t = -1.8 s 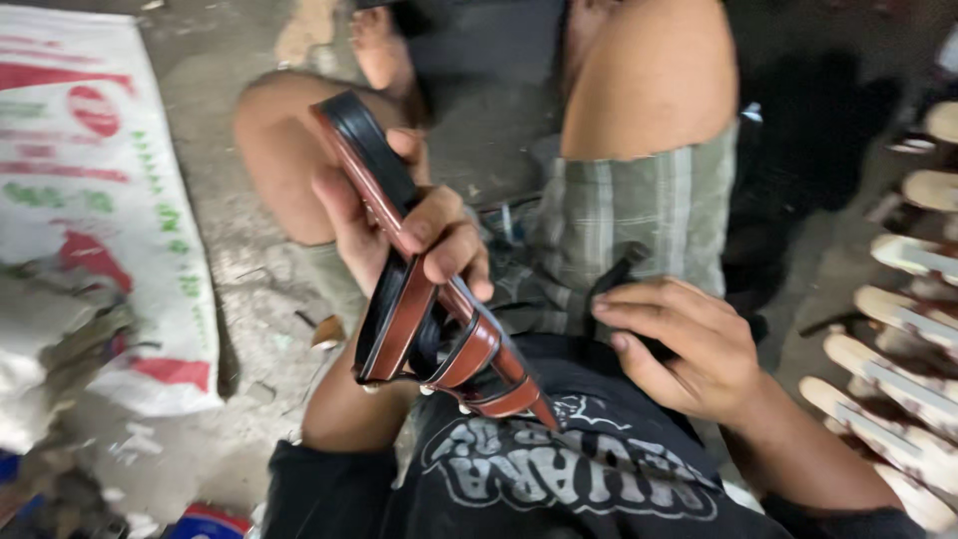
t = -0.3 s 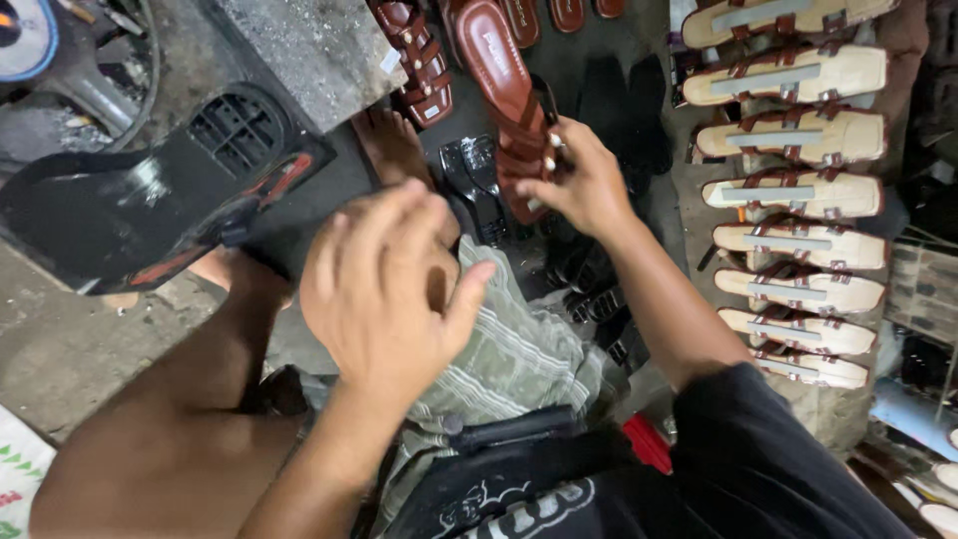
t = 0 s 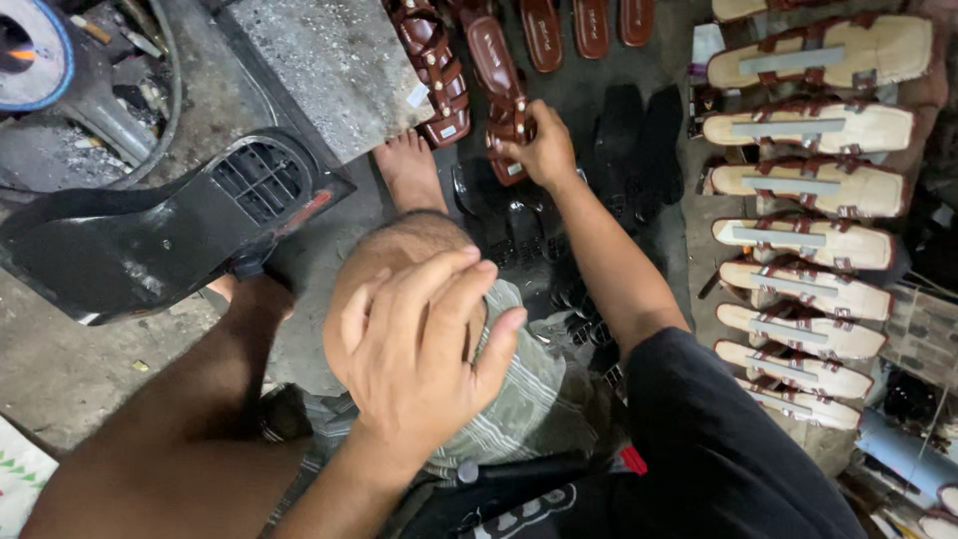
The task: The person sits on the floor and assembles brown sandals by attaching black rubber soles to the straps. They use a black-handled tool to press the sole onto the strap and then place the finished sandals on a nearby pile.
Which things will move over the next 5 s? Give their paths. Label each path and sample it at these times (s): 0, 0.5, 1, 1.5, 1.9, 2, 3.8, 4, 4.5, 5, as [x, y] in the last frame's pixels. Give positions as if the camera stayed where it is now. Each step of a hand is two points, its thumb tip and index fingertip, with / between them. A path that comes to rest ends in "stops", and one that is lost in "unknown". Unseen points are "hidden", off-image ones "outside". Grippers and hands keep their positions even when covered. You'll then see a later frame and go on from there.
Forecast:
brown sandal with black sole: [498, 93] [472, 45] [479, 92] stops
black rubber sole: [162, 232] [162, 232] [214, 191] [228, 193] [32, 91] [6, 51] [23, 171] [307, 311] [369, 305] [479, 403]
left hand: [515, 303]/[483, 266] [496, 359]/[471, 331] [194, 318]/[98, 245] [160, 276]/[81, 253] [51, 282]/outside [17, 269]/outside [52, 335]/outside [239, 386]/[246, 369] [333, 324]/[312, 307] [444, 456]/[414, 402]
right hand: [498, 145]/[523, 115] [479, 102]/[504, 42] [251, 259]/[196, 218] [227, 278]/[179, 230] [151, 193]/[116, 124] [149, 130]/[117, 39] [512, 120]/[564, 61] [691, 205]/[722, 181] [808, 315]/[827, 309] [778, 354]/[788, 334]

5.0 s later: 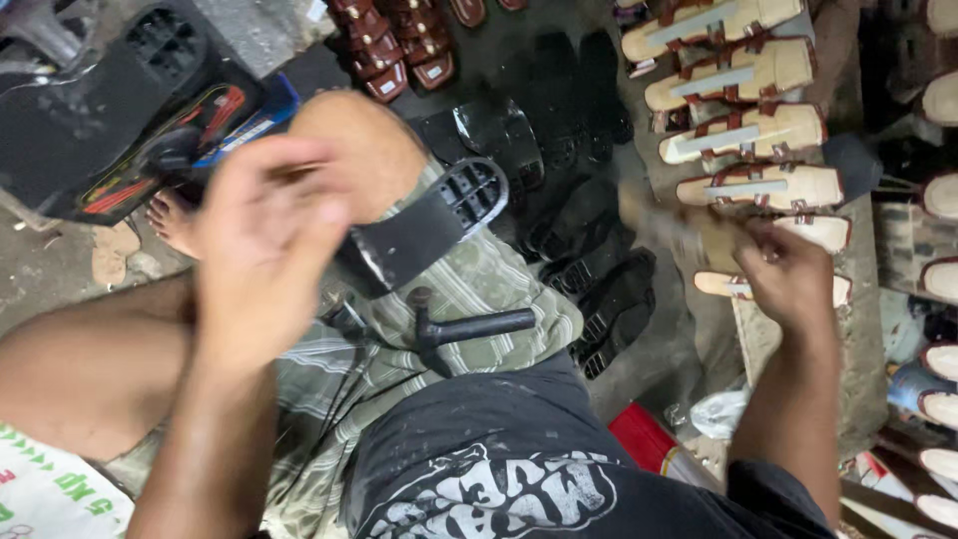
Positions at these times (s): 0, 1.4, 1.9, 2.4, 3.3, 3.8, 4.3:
black rubber sole: [412, 235] [412, 235] [412, 235] [412, 235] [539, 371] [455, 417] [431, 432]
brown strapped sandal upper with tan underside: [692, 237] hidden outside [203, 331] [354, 435] [310, 455] [344, 425]
left hand: [345, 200]/[318, 151] [286, 218]/[207, 158] [279, 214]/[188, 152] [133, 311]/[59, 248] [311, 447]/[301, 369] [307, 501]/[294, 414] [314, 506]/[298, 420]

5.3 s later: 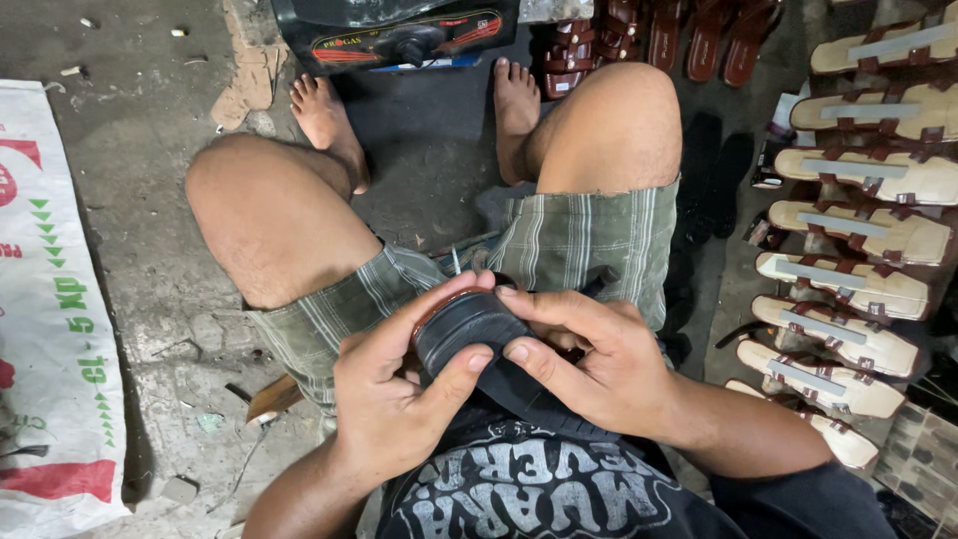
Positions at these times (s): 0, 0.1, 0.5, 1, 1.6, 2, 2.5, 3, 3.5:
black rubber sole: [494, 359] [494, 359] [512, 306] [551, 298] [580, 297] [580, 318] [588, 275] [529, 286] [501, 274]
brown strapped sandal upper with tan underside: [446, 304] [449, 301] [497, 256] [549, 252] [553, 247] [569, 250] [521, 270] [515, 259] [493, 233]
left hand: [486, 349]/[468, 275] [478, 344]/[459, 271] [387, 320]/[344, 259] [512, 410]/[489, 309] [558, 355]/[529, 325] [557, 305]/[498, 235] [518, 319]/[459, 246] [496, 297]/[493, 244] [460, 255]/[451, 223]
right hand: [515, 352]/[507, 294] [516, 361]/[507, 291] [627, 335]/[641, 311] [617, 253]/[633, 213] [610, 270]/[638, 223] [621, 284]/[644, 243] [605, 264]/[613, 246] [554, 289]/[577, 259] [548, 248]/[558, 236]

